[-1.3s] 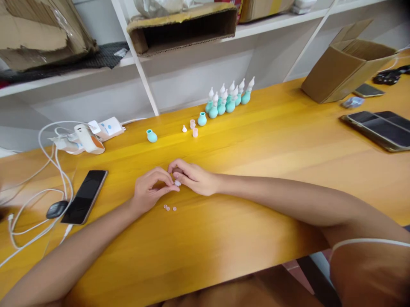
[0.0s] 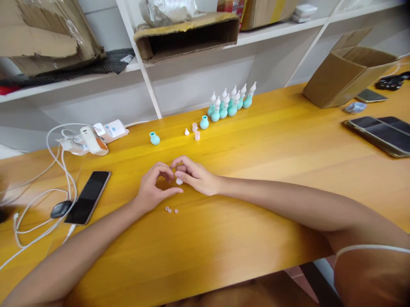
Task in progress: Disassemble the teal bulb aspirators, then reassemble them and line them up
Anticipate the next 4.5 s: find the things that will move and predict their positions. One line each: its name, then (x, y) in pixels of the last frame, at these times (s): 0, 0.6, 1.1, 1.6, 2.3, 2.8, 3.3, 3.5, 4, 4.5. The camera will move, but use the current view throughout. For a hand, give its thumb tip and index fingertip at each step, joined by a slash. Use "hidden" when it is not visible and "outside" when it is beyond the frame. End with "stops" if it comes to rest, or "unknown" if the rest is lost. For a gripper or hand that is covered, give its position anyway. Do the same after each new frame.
white pointed nozzle tip: (179, 181) (177, 178) (200, 129) (204, 150) (207, 151) stops
translucent pinkish aspirator collar: (197, 136) (197, 136) (197, 136) (197, 136) (197, 136) (198, 138) (192, 138) (177, 166) (174, 179) (176, 178)
small translucent ring: (176, 211) (176, 211) (176, 211) (176, 211) (176, 211) (179, 208) (176, 198) hidden hidden hidden
left hand: (182, 189)/(172, 177) (173, 175)/(171, 174) (171, 173)/(174, 175) (173, 175)/(176, 177) (173, 211)/(186, 203) (176, 209)/(187, 208) (175, 200)/(183, 195) (173, 188)/(177, 180) (173, 181)/(171, 177) (175, 180)/(173, 179)
right hand: (175, 175)/(173, 171) (174, 169)/(169, 166) (203, 120)/(201, 126) (203, 145)/(204, 148) (203, 136)/(193, 133) (201, 139)/(197, 136) (192, 142)/(197, 136) (179, 170)/(181, 162) (175, 183)/(178, 174) (177, 180)/(178, 173)

